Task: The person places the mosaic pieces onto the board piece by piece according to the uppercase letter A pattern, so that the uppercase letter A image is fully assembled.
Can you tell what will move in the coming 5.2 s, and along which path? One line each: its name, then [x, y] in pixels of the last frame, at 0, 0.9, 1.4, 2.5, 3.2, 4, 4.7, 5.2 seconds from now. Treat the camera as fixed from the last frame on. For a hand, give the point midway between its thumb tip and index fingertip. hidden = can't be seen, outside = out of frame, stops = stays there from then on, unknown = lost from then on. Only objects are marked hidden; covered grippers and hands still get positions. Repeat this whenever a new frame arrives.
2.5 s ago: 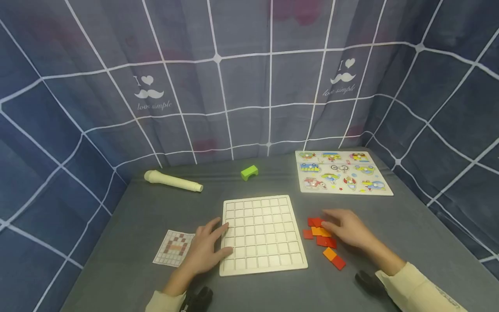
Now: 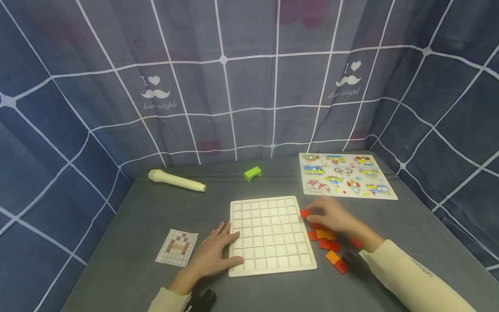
red square mosaic tile: [305, 213] [271, 206] [265, 204] stops
right hand: [307, 217] [271, 208] [264, 206] stops

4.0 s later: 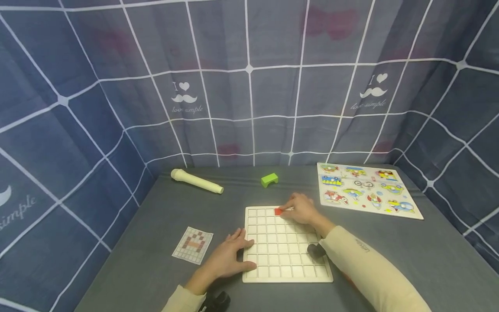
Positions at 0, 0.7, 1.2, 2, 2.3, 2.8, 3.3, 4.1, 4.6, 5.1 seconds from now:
red square mosaic tile: hidden hidden hidden hidden [341, 237] [339, 237] [347, 228] stops
right hand: [279, 215] [278, 214] [278, 214] [295, 209] [342, 219] [339, 241] [348, 234] [351, 238] [348, 238] [348, 234]

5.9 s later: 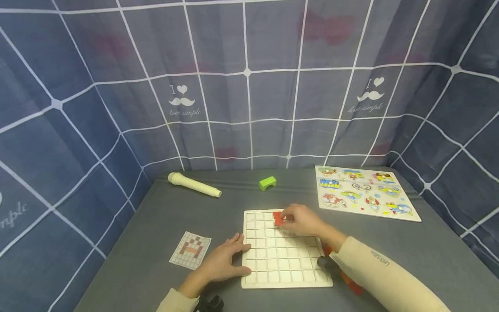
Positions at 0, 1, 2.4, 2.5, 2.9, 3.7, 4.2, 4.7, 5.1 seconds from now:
red square mosaic tile: [279, 222] [269, 223] stops
right hand: [280, 226] [269, 226] [269, 225] [271, 221] [311, 213] [332, 247] [332, 246] [333, 238] [333, 241]

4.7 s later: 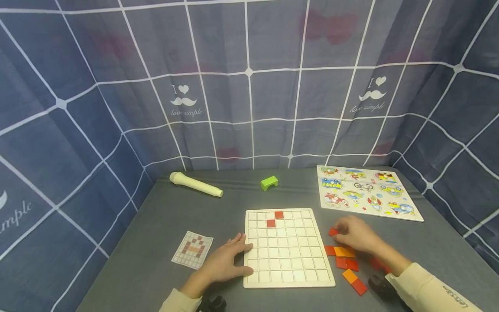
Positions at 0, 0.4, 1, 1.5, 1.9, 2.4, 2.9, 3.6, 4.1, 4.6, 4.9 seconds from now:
red square mosaic tile: [333, 232] [333, 234] [332, 233] [332, 230] [318, 227] [296, 222] [290, 222] stops
right hand: [335, 238] [334, 240] [334, 239] [333, 237] [319, 230] [298, 226] [292, 226] stops

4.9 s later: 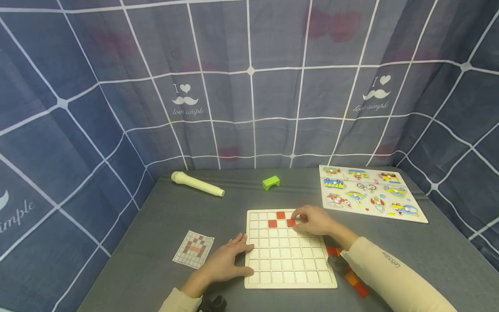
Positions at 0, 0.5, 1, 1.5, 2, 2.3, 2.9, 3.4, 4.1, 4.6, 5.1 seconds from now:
red square mosaic tile: [332, 251] [332, 251] [332, 251] [332, 251] [332, 251] [332, 251] [332, 251] [332, 252] [333, 251] [334, 248] [320, 240]
right hand: [292, 226] [292, 226] [292, 225] [292, 226] [292, 225] [292, 224] [327, 239] [332, 257] [332, 258] [332, 252] [319, 245]

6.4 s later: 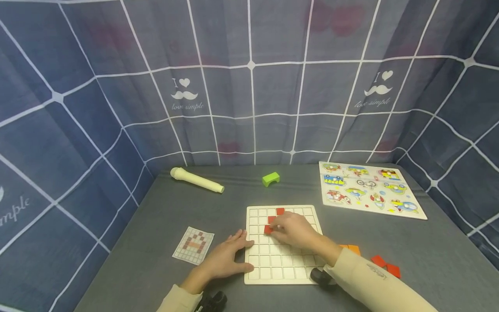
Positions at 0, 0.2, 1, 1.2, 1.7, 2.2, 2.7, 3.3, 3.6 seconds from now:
right hand: [269, 234] [267, 234] [265, 233] [265, 234] [266, 232] [264, 232] [263, 233] [309, 226] [370, 249]

